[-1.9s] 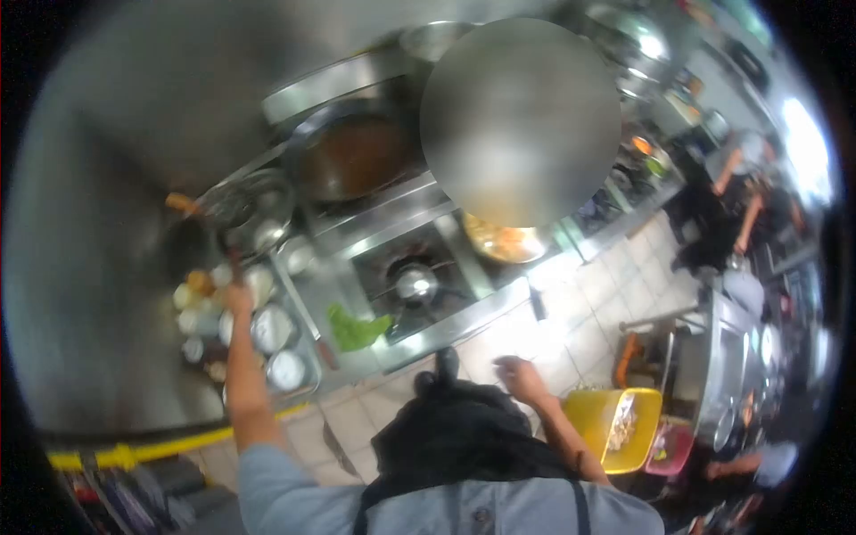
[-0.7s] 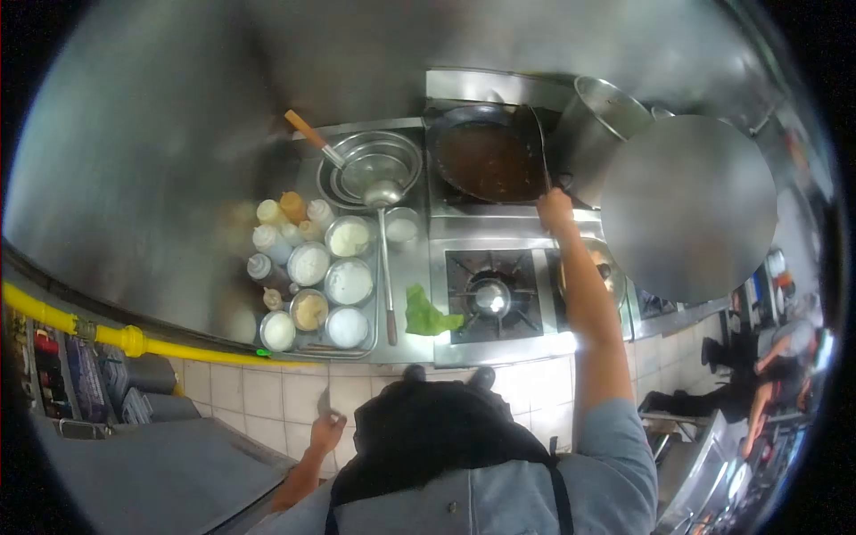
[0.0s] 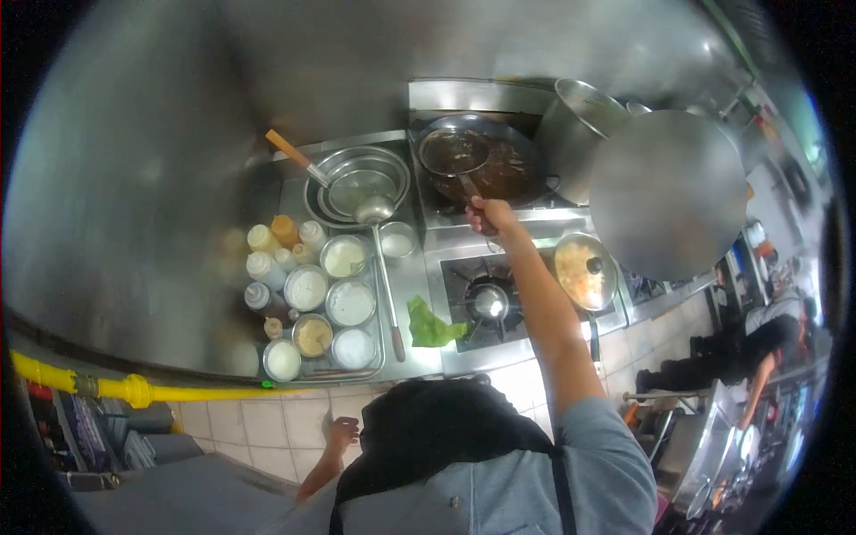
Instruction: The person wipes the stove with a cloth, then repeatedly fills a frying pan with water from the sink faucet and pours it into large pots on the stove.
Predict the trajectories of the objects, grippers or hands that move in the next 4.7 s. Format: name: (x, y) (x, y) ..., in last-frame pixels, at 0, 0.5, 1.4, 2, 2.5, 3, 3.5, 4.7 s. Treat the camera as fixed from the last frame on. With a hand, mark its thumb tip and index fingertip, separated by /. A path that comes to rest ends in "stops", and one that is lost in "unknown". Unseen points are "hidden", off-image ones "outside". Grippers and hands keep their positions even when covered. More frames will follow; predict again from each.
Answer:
wooden-handled mesh skimmer: (457, 160) (539, 139) (468, 173) (621, 254) (690, 523) (678, 529) (667, 450) (363, 201)
left hand: (348, 420)/(355, 420) (351, 438)/(350, 440) (353, 432)/(352, 430) (378, 432)/(376, 430) (458, 455)/(454, 450) (488, 469)/(482, 463) (569, 467)/(566, 460) (385, 331)/(381, 316)
right hand: (472, 197)/(470, 207) (563, 197)/(565, 196) (488, 231)/(488, 235) (607, 347)/(605, 336) (634, 523)/(639, 522) (622, 522)/(635, 533) (601, 479)/(599, 478) (422, 327)/(410, 319)

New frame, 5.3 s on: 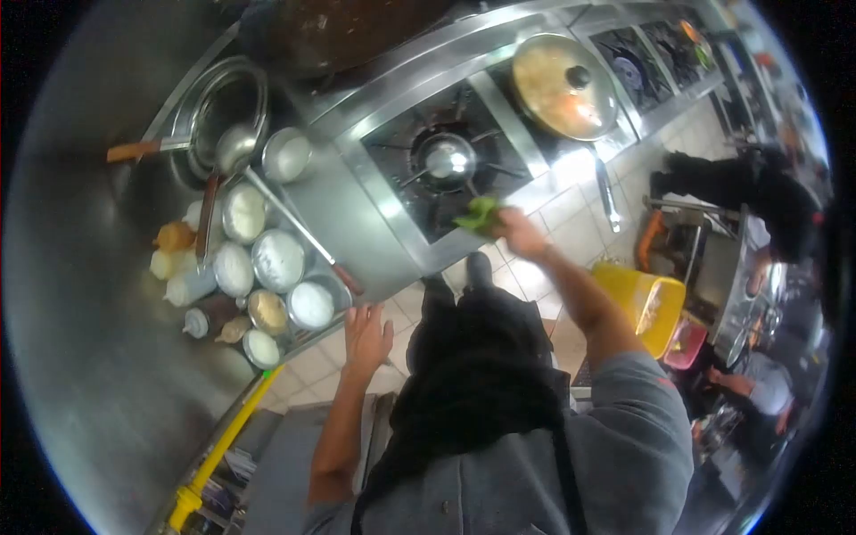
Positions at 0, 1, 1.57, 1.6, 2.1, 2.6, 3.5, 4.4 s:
green cloth: (480, 217) (616, 136) (600, 63) (606, 74) (683, 90) (667, 98) (376, 161) hidden
left hand: (388, 323)/(382, 305) (451, 333)/(437, 324) (532, 292)/(519, 289) (533, 288)/(521, 286) (504, 347)/(502, 352) (516, 316)/(511, 321) (413, 224)/(363, 201) (556, 322)/(560, 296)
right hand: (504, 231)/(489, 221) (622, 161)/(621, 151) (608, 78)/(603, 67) (613, 90)/(609, 79) (686, 99)/(690, 94) (673, 105)/(677, 98) (377, 167)/(378, 161) (538, 412)/(534, 358)

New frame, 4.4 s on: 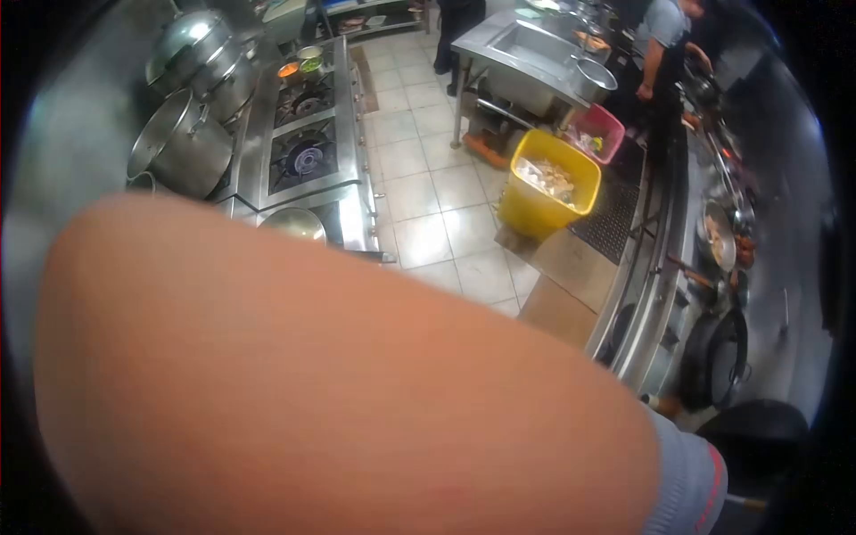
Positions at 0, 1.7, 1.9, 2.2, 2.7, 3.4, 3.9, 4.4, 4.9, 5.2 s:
black-handled steel frying pan: hidden hidden hidden hidden (375, 177) (421, 38) (459, 21) (484, 24) (493, 31) (515, 42)
left hand: (407, 373)/(395, 357) (379, 190)/(382, 200) (368, 212)/(367, 213) (369, 213)/(368, 214) (411, 179)/(414, 182) (431, 72)/(426, 74) (459, 49)/(454, 50) (462, 43)/(458, 44) (470, 43)/(464, 46) (486, 47)/(480, 50)
right hand: (280, 482)/(270, 467) (579, 202)/(582, 206) (574, 192)/(574, 195) (570, 176)/(575, 186) (529, 156)/(534, 161) (544, 57)/(551, 61) (562, 62)/(565, 72) (559, 50)/(562, 54) (553, 26)/(550, 30) (562, 15)/(563, 12)

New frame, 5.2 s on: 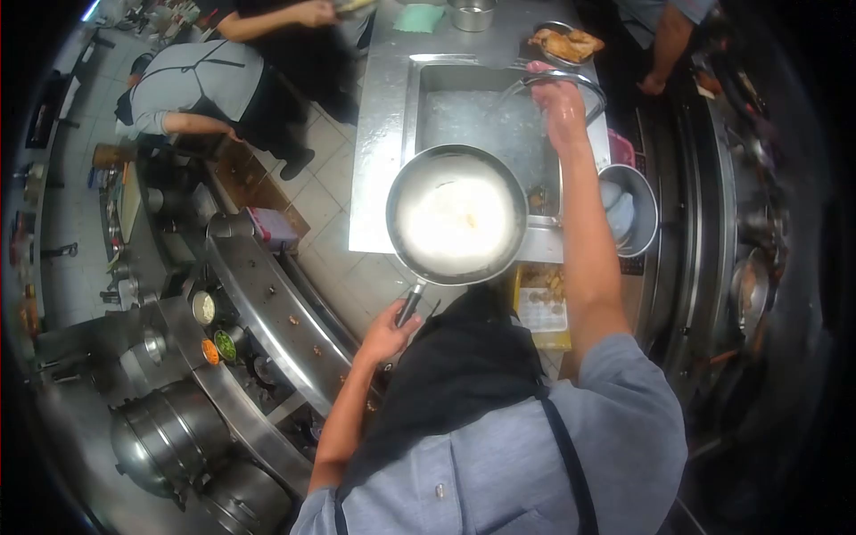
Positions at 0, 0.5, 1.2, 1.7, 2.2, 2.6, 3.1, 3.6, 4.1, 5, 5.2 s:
black-handled steel frying pan: (456, 215) (498, 215) (486, 247) (507, 231) (508, 261) (505, 260) (492, 386) (501, 253) stops
curved metal faucet: (568, 80) (576, 125) stops
left hand: (422, 317)/(414, 315) (464, 315)/(455, 292) (487, 364)/(491, 337) (419, 426)/(412, 414) (470, 492)/(466, 486) (511, 524)/(481, 521) (506, 516)/(470, 512) (477, 496)/(448, 486) (469, 495)/(444, 482) unknown
right hand: (539, 87)/(533, 65) (575, 166)/(568, 156) (482, 289)/(481, 295) (499, 281)/(504, 295) (512, 303)/(509, 316) (515, 294)/(517, 309) (491, 397)/(487, 379) (501, 294)/(505, 314) stops

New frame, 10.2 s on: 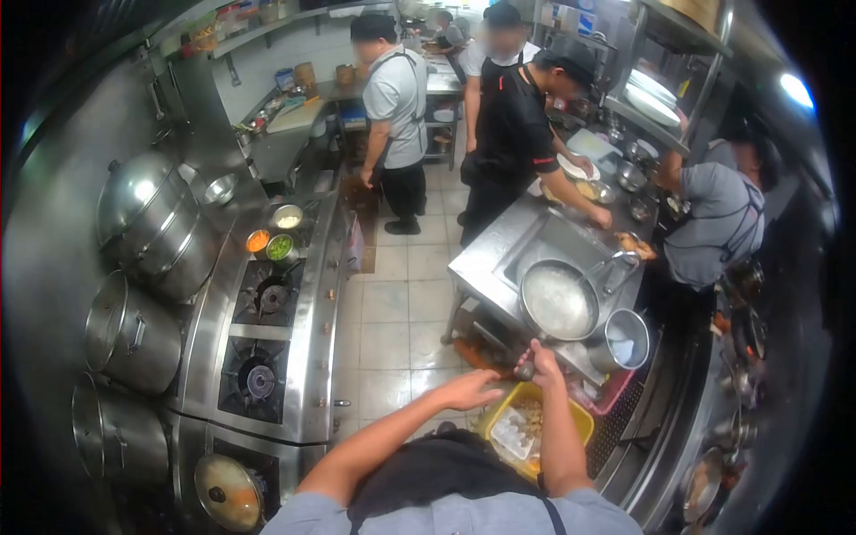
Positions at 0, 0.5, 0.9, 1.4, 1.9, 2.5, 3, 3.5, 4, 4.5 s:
black-handled steel frying pan: (559, 300) (562, 300) (559, 305) (564, 300) (565, 310) (571, 309) (567, 307) (553, 306) (520, 324) (442, 363)
left hand: (501, 393)/(498, 375) (525, 354)/(514, 363) (524, 358)/(511, 367) (532, 355)/(520, 368) (529, 360)/(517, 374) (537, 359)/(524, 373) (546, 375)/(538, 373) (537, 388)/(530, 388) (523, 417)/(516, 418) (480, 458)/(474, 460)
right hand: (534, 338)/(529, 350) (537, 342)/(518, 354) (558, 345)/(549, 351) (564, 349)/(552, 356) (551, 492)/(544, 501) (572, 338)/(560, 341) (565, 343)/(557, 337) (555, 345)/(546, 341) (535, 359)/(523, 354) (477, 384)/(459, 380)

